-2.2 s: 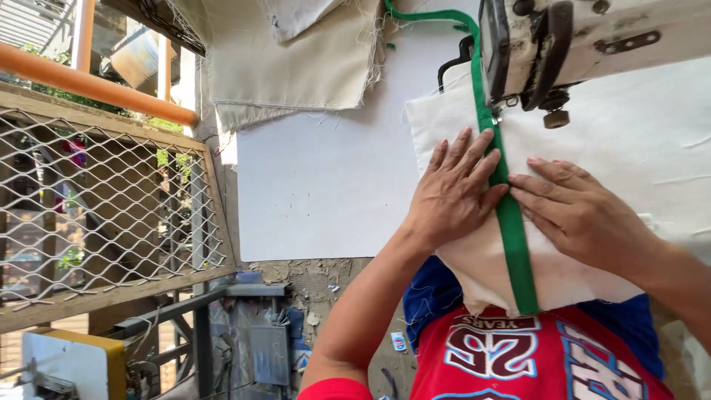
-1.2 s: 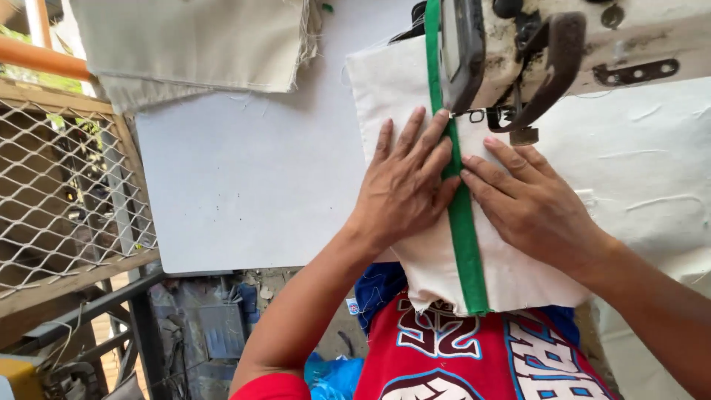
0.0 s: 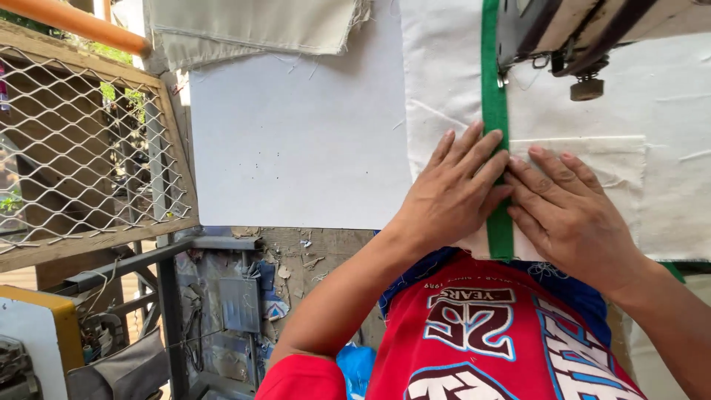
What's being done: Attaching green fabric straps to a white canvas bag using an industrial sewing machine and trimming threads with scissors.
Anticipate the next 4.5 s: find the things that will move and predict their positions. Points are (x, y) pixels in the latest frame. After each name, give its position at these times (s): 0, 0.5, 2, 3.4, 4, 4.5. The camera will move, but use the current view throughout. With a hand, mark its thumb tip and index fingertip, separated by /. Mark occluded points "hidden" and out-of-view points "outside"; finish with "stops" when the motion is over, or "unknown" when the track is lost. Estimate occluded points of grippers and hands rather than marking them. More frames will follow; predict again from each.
white canvas bag panel: (555, 122) (574, 95) (562, 91) (469, 22) outside outside
green fabric strap: (494, 111) (493, 99) (493, 94) (488, 22) outside (407, 30)
left hand: (506, 188)/(507, 155) (499, 181)/(498, 135) (472, 198)/(494, 176) (475, 121)/(491, 81) outside (430, 98)/(426, 93)
right hand: (512, 208)/(506, 179) (509, 177)/(501, 147) (515, 194)/(503, 170) (525, 121)/(540, 71) (553, 122)/(548, 100) (589, 137)/(597, 116)

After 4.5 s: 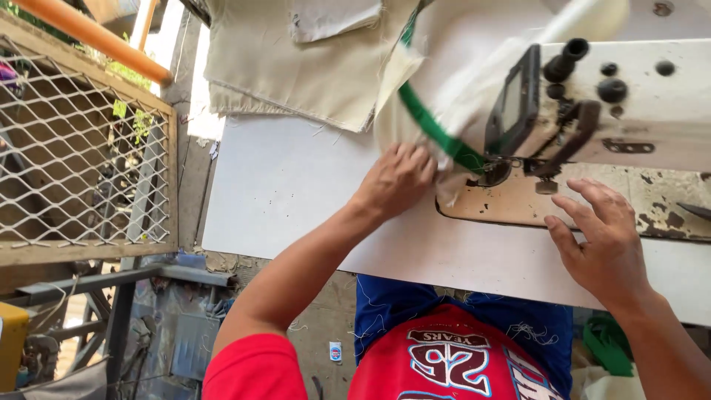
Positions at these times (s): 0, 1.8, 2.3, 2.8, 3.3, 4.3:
white canvas bag panel: (472, 94) (360, 207) (329, 207) (335, 208) (330, 205) (339, 204)
green fabric strap: (420, 113) (286, 213) (257, 216) (304, 161) (270, 208) (275, 198)
black tailor scissors: (698, 211) (698, 211) (698, 211) (698, 211) (611, 246) (474, 301)
left hand: (431, 166)/(428, 161) (475, 239)/(444, 182) (413, 274)/(396, 213) (436, 301)/(434, 249) (417, 284)/(429, 251) (416, 288)/(422, 258)
right hand: (552, 216)/(557, 201) outside/(500, 322) (461, 292)/(464, 227) (690, 292)/outside (674, 329)/(659, 296) (481, 364)/(491, 331)

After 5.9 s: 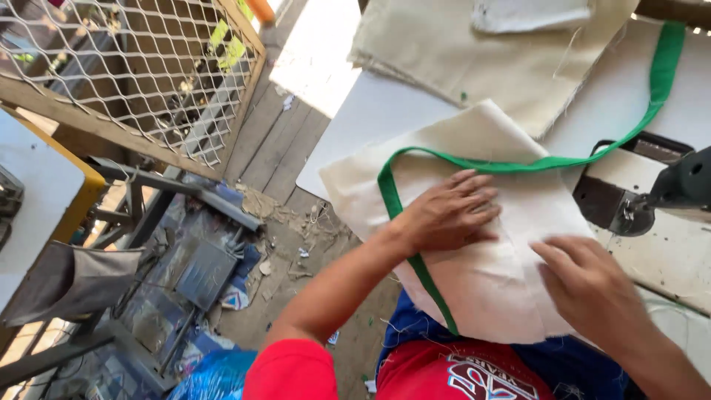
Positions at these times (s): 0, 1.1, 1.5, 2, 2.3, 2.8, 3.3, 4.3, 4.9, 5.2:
white canvas bag panel: (467, 228) (441, 214) (427, 200) (427, 200) (427, 194) (484, 228) (516, 251) (568, 265) (592, 227) (587, 225)
green fabric strap: (467, 163) (464, 96) (478, 74) (438, 55) (486, 34) (505, 57) (569, 75) (654, 145) (627, 233) (626, 230)
left hand: (499, 237)/(497, 208) (389, 98)/(375, 59) (459, 70)/(456, 70) (430, 45)/(425, 29) (445, 75)/(446, 46) (520, 192)/(532, 183) (563, 234)/(569, 208) (614, 243)/(622, 202) (632, 181)/(654, 150) (639, 180)/(655, 154)

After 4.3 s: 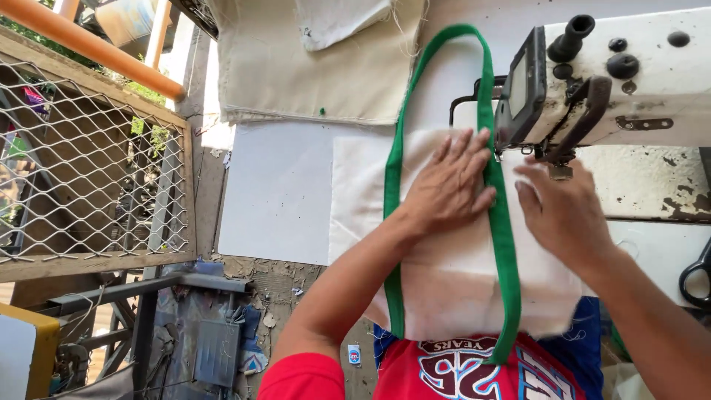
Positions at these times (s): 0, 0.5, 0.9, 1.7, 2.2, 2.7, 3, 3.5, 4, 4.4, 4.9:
white canvas bag panel: (458, 233) (459, 192) (453, 192) (451, 189) (449, 190) (450, 191) (455, 193) (448, 182) (446, 190) (447, 198) (462, 202)
green fabric strap: (484, 94) (499, 180) (496, 178) (496, 183) (489, 188) (491, 192) (494, 191) (488, 178) (489, 160) (487, 172) (493, 201)
left hand: (494, 194)/(488, 152) (491, 129)/(498, 94) (494, 127)/(499, 97) (471, 203)/(461, 204) (467, 209)/(477, 202) (476, 254)/(493, 212) (476, 253)/(493, 214) (473, 244)/(486, 209) (476, 72)/(490, 72) (497, 77)/(486, 75) (489, 142)/(493, 112)
right hand: (524, 186)/(519, 168) (510, 307)/(504, 271) (515, 308)/(503, 283) (513, 302)/(505, 281) (488, 307)/(483, 291) (499, 297)/(488, 290) (495, 294)/(488, 285) (493, 298)/(481, 287) (486, 299)/(479, 289) (487, 303)/(480, 292) (509, 309)/(494, 293)

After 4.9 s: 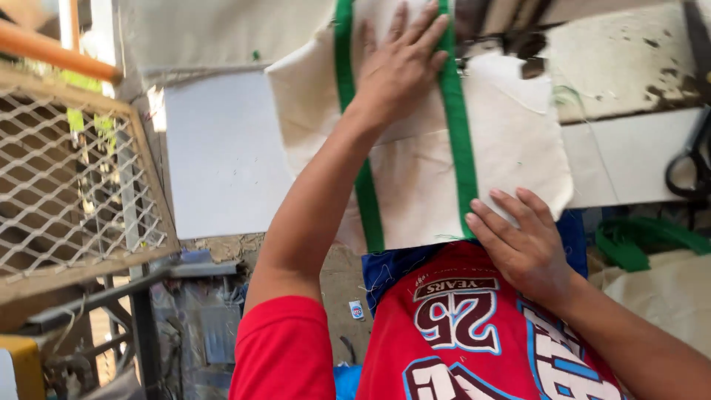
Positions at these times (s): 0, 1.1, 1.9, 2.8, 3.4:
white canvas bag panel: (422, 128) (426, 127) (433, 127) (431, 164) (425, 170)
green fabric strap: (458, 122) (459, 122) (462, 125) (462, 138) (457, 143)
left hand: (447, 56)/(447, 19) (452, 58)/(455, 21) (452, 61)/(449, 16) (455, 101)/(451, 72) (458, 116)/(447, 84)
right hand: (485, 233)/(468, 219) (475, 231)/(463, 228) (484, 247)/(468, 236) (505, 283)/(477, 273) (491, 288)/(474, 267)

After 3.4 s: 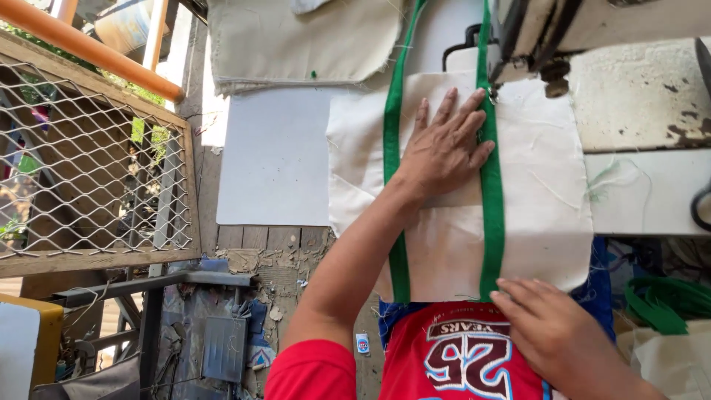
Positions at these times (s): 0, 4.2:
green fabric strap: (490, 167) (494, 193)
left hand: (493, 143)/(484, 117) (505, 158)/(486, 118)
right hand: (515, 310)/(499, 287) (509, 291)/(522, 287)

